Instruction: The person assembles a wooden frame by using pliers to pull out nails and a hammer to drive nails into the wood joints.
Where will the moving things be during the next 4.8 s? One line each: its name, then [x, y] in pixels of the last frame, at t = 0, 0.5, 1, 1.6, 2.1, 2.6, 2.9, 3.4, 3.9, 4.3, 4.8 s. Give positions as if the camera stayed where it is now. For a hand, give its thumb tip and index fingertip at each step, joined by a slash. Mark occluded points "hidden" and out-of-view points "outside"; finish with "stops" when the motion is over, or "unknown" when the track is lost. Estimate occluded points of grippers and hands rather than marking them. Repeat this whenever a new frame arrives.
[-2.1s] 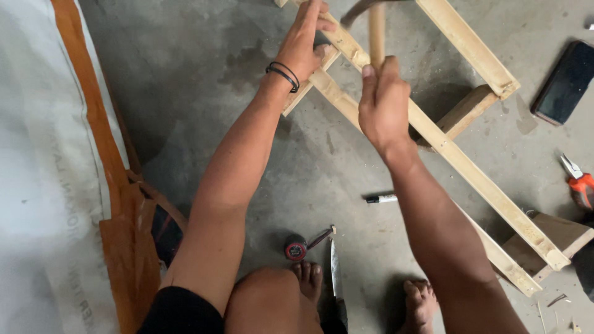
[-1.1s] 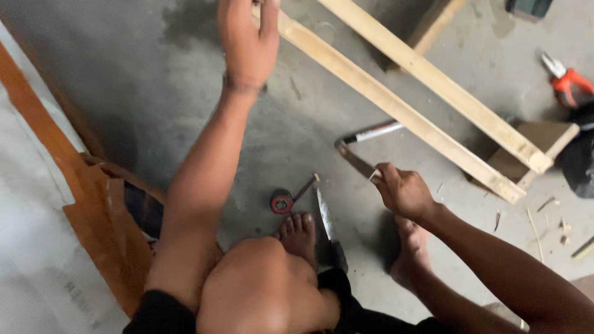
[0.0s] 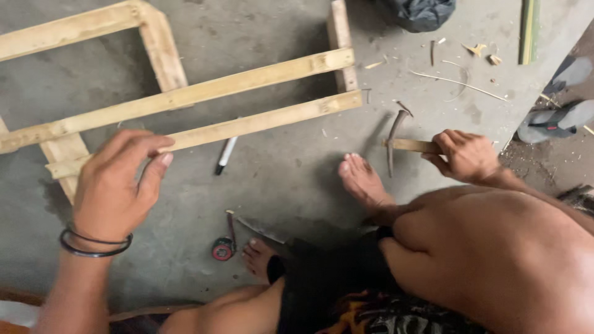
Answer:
wooden-handled hammer: [413, 146] [406, 148] [412, 146] [410, 148] [406, 154] [345, 152] [210, 173] [132, 193] [139, 189] [147, 183] [152, 187]
small metal nail: [368, 96] [368, 96] [368, 96] [370, 104] [244, 165] [96, 236] [100, 213] [96, 214] [100, 210] stops
left hand: [165, 155]/[165, 141] [367, 135]/[357, 129] [331, 137]/[319, 134] [369, 117]/[358, 117] [319, 156]/[324, 139] [141, 215]/[144, 203] [131, 189]/[123, 185] [131, 187]/[107, 188] [135, 185]/[110, 187] stops
right hand: [423, 160]/[434, 150] [411, 159]/[424, 153] [417, 157]/[430, 153] [415, 158]/[428, 154] [414, 165]/[422, 160] [365, 160]/[373, 150] [223, 177]/[239, 167] [149, 200]/[146, 192] [157, 201]/[154, 194] [163, 197]/[162, 187] [164, 194]/[167, 185]

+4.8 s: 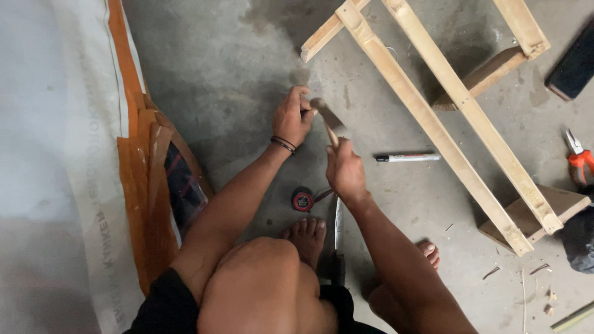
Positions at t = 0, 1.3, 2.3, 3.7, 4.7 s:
wooden-handled hammer: [331, 133] [360, 152] [390, 31] [389, 2] [384, 6]
small metal nail: [311, 109] [349, 2] [352, 1] stops
left hand: [315, 109]/[307, 92] outside outside outside [352, 3]/outside
right hand: [332, 147]/[342, 146] [354, 169]/[356, 170] [384, 70]/[391, 68] [378, 43]/[388, 43] [375, 49]/[387, 50]

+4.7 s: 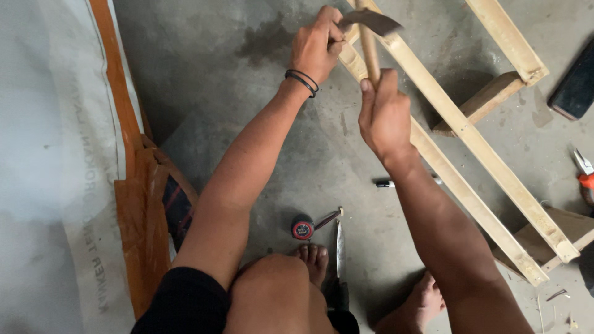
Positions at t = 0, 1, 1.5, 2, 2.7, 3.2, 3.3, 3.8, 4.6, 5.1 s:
wooden-handled hammer: [369, 48] [398, 51] [397, 49] [382, 50] [371, 49] [405, 59] [363, 61] [368, 58] [373, 68] [366, 55]
small metal nail: [342, 39] [337, 50] [339, 45] [344, 43] [343, 44] [344, 45] [342, 46] [344, 46] [346, 52] [346, 52]
left hand: [341, 43]/[337, 20] [339, 53]/[334, 25] [339, 47]/[341, 39] [343, 45]/[343, 39] [347, 51]/[342, 39] [347, 52]/[344, 42] [348, 52]/[345, 43] [346, 52]/[344, 42] [353, 63]/[338, 22] [353, 64]/[338, 20]
right hand: [363, 85]/[374, 86] [385, 80]/[390, 90] [386, 78]/[391, 89] [377, 81]/[385, 83] [368, 84]/[378, 84] [390, 82]/[396, 84] [360, 86]/[373, 86] [364, 89]/[375, 92] [375, 88]/[387, 83] [363, 88]/[375, 89]

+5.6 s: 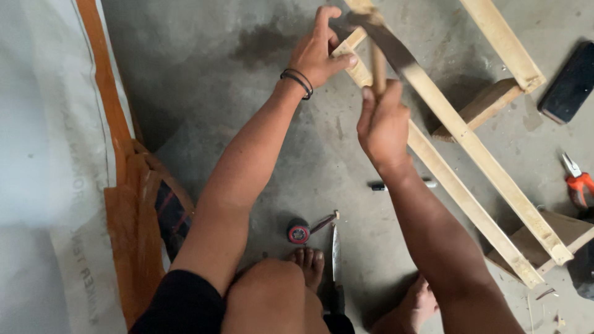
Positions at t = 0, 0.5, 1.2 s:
wooden-handled hammer: [378, 58] [358, 65] [357, 62]

